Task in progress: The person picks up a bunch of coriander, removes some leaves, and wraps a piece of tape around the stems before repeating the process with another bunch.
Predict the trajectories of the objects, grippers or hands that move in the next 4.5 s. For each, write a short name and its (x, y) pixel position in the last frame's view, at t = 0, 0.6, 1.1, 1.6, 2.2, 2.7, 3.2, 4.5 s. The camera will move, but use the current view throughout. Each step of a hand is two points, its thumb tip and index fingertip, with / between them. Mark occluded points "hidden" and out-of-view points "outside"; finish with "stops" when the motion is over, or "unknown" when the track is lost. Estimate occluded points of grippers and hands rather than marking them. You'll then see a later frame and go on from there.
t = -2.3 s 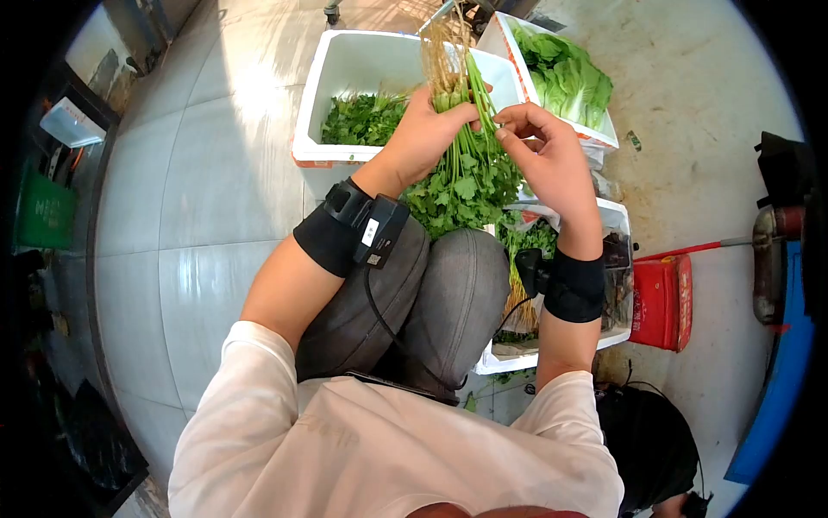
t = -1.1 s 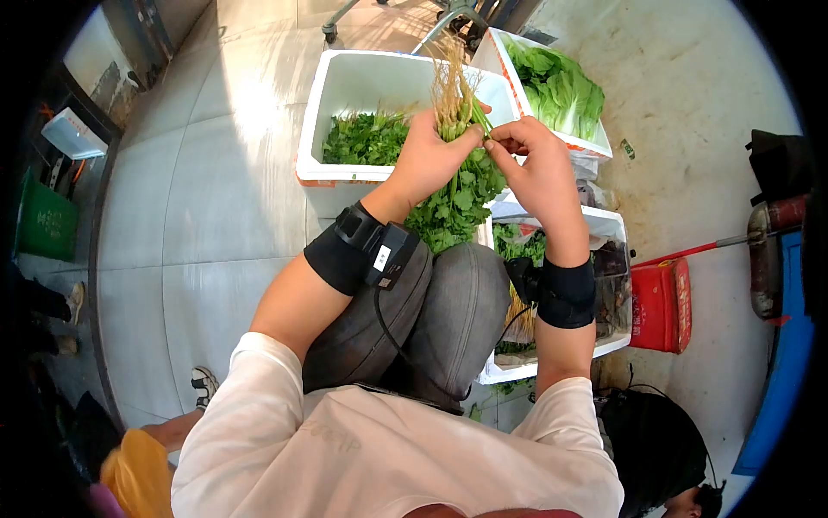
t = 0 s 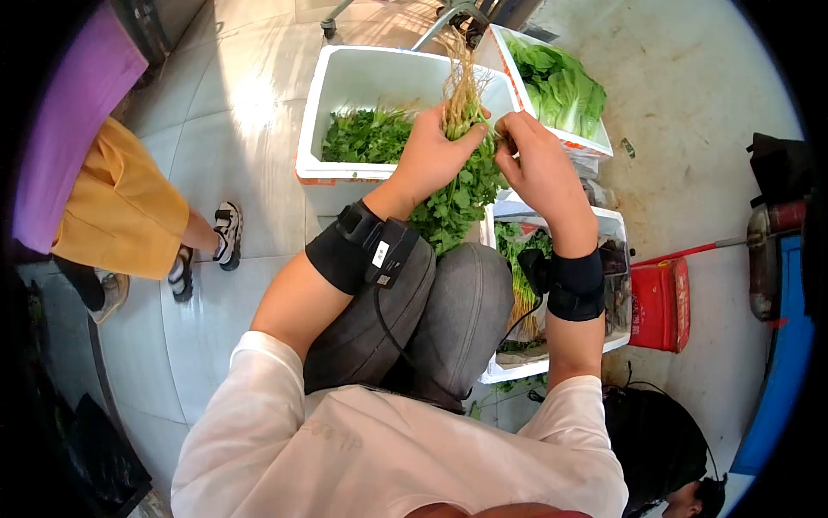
bunch of coriander with roots: (462, 162) (458, 164) (452, 158) (451, 155) (456, 152) (451, 155) (436, 144) (457, 160)
left hand: (484, 125)/(485, 114) (478, 117)/(476, 111) (464, 105)/(463, 101) (458, 99)/(459, 98) (473, 105)/(469, 101) (465, 100)/(460, 102) (430, 84)/(426, 86) (475, 108)/(478, 96)
right hand: (506, 142)/(507, 128) (496, 138)/(497, 128) (499, 144)/(498, 131) (503, 156)/(504, 141) (491, 124)/(505, 118) (500, 133)/(510, 138) (537, 192)/(536, 180) (511, 115)/(514, 112)

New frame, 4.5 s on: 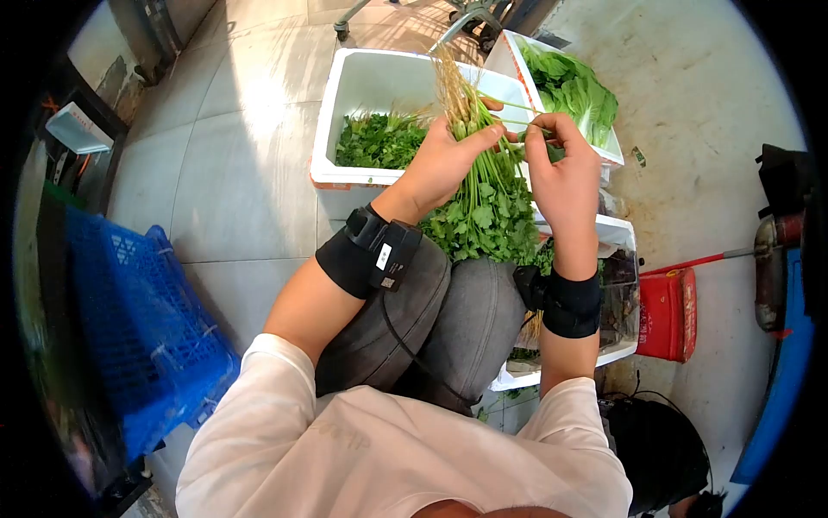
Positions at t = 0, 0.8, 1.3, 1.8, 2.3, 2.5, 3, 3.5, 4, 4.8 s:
bunch of coriander with roots: (479, 171) (486, 172) (473, 169) (479, 177) (471, 163) (473, 161) (465, 162) (467, 157) (477, 167) (478, 160)
left hand: (498, 120)/(500, 107) (515, 152)/(515, 136) (497, 133)/(495, 124) (512, 148)/(511, 137) (499, 125)/(499, 116) (499, 116)/(495, 102) (475, 99)/(484, 94) (471, 94)/(478, 92) (499, 115)/(510, 113) (494, 116)/(486, 118)
right hand: (533, 127)/(536, 124) (634, 135)/(631, 134) (553, 180)/(562, 147) (530, 131)/(529, 123) (535, 128)/(537, 112) (512, 128)/(504, 94) (482, 134)/(482, 101) (461, 163)/(470, 112) (478, 150)/(478, 112) (581, 289)/(585, 281)

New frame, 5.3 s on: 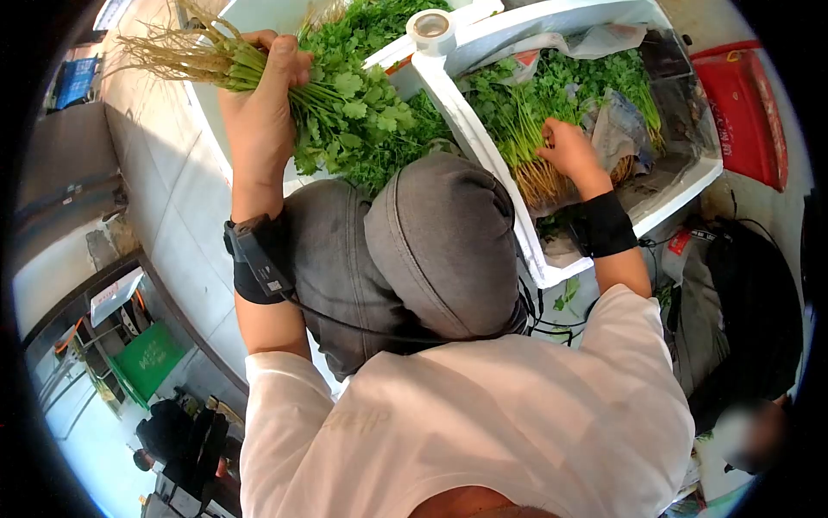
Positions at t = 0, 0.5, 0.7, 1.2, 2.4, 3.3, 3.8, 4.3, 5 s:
bunch of coriander with roots: (307, 88) (298, 92) (296, 95) (295, 99) (279, 168) (222, 178) (194, 203) (180, 205) (174, 233)
single coriander stalk: hidden (532, 127) (532, 108) (575, 77) (299, 115) hidden hidden hidden hidden
left hand: (285, 32)/(282, 35) (284, 34)/(285, 40) (283, 37)/(281, 39) (307, 42)/(298, 45) (250, 105)/(267, 73) (169, 120)/(182, 99) (157, 141)/(164, 120) (133, 162)/(148, 125) (149, 173)/(151, 148)
right hand: (542, 146)/(551, 134) (543, 134)/(543, 122) (554, 122)/(556, 111) (610, 81)/(618, 55) (261, 74)/(202, 31) (217, 93)/(195, 84) (174, 150)/(132, 151) (140, 160)/(117, 159) (107, 178)/(90, 175)

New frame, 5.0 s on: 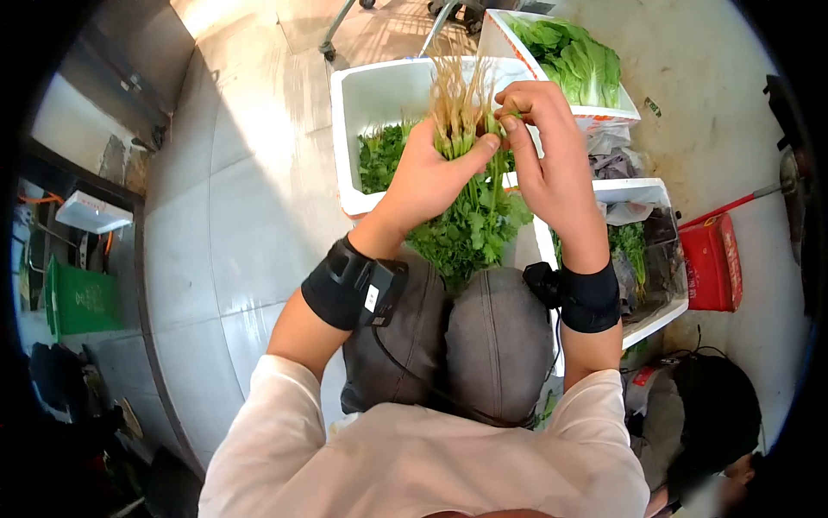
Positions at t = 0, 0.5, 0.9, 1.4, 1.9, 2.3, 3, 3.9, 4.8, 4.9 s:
bunch of coriander with roots: (470, 181) (436, 166) (448, 172) (450, 175) (456, 177) (448, 173) (445, 171) (440, 162) (446, 174) (445, 175)
left hand: (494, 136)/(494, 125) (428, 109)/(426, 103) (452, 120)/(448, 111) (460, 125)/(455, 122) (465, 131)/(462, 125) (457, 125)/(454, 120) (450, 123)/(448, 116) (428, 114)/(433, 109) (452, 135)/(445, 126) (452, 135)/(445, 127)
right hand: (511, 112)/(510, 97) (530, 147)/(521, 117) (499, 141)/(490, 125) (483, 150)/(475, 137) (485, 146)/(473, 139) (497, 141)/(489, 138) (458, 157)/(456, 139) (476, 135)/(462, 128) (481, 175)/(464, 163) (482, 176)/(467, 165)

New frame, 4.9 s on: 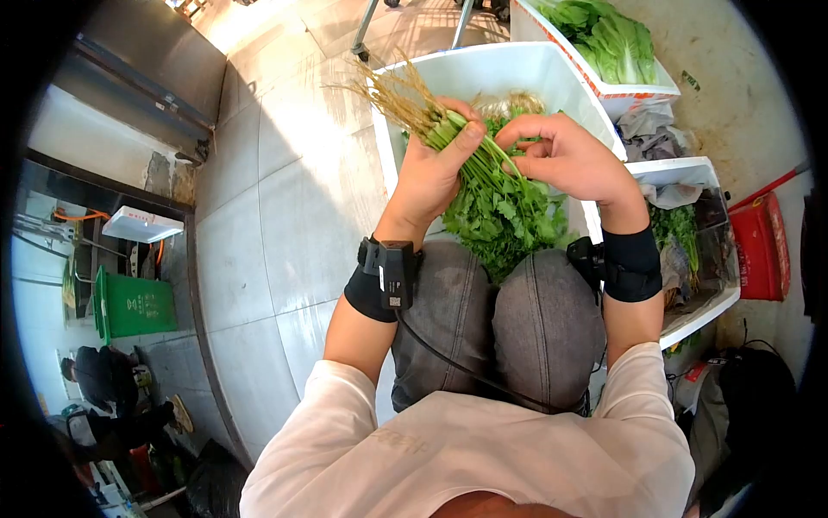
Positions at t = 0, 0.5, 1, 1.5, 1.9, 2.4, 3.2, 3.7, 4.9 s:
bunch of coriander with roots: (476, 163) (475, 162) (473, 165) (482, 169) (480, 188) (467, 167) (471, 156) (475, 151) (556, 166)
left hand: (476, 122)/(470, 114) (470, 122)/(471, 115) (476, 128)/(479, 121) (492, 136)/(491, 92) (499, 149)/(494, 134) (465, 114)/(468, 109) (476, 109)/(486, 96) (490, 116)/(489, 107) (579, 150)/(573, 141)
right hand: (515, 162)/(499, 152) (511, 143)/(504, 140) (507, 102)/(496, 95) (507, 75)/(499, 65) (551, 38)/(539, 25) (484, 149)/(470, 105) (467, 144)/(452, 106) (498, 110)/(488, 69) (626, 270)/(635, 263)

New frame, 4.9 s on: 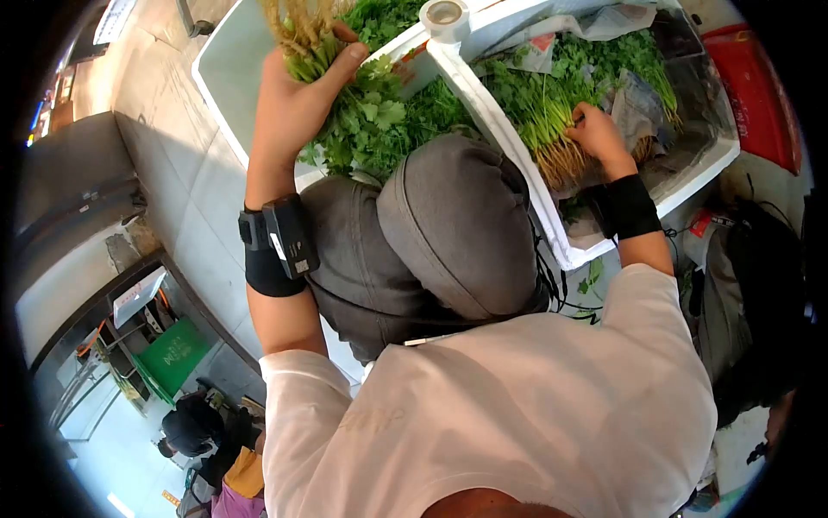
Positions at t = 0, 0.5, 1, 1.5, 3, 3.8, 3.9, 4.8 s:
bunch of coriander with roots: (336, 91) (341, 86) (342, 86) (363, 82) (243, 134) (235, 112) (238, 112) (249, 124)
single coriander stalk: hidden hidden (568, 99) (557, 17) hidden hidden hidden hidden
left hand: (360, 46)/(352, 36) (366, 39)/(357, 34) (366, 40)/(354, 31) (395, 37)/(390, 20) (224, 85)/(234, 66) (210, 79)/(223, 69) (212, 78)/(226, 68) (215, 87)/(225, 67)
right hand: (568, 129)/(579, 117) (561, 120)/(566, 106) (574, 98)/(578, 96) (611, 23)/(605, 18) (233, 62)/(241, 41) (265, 61)/(245, 63) (266, 64)/(249, 67) (252, 73)/(263, 56)

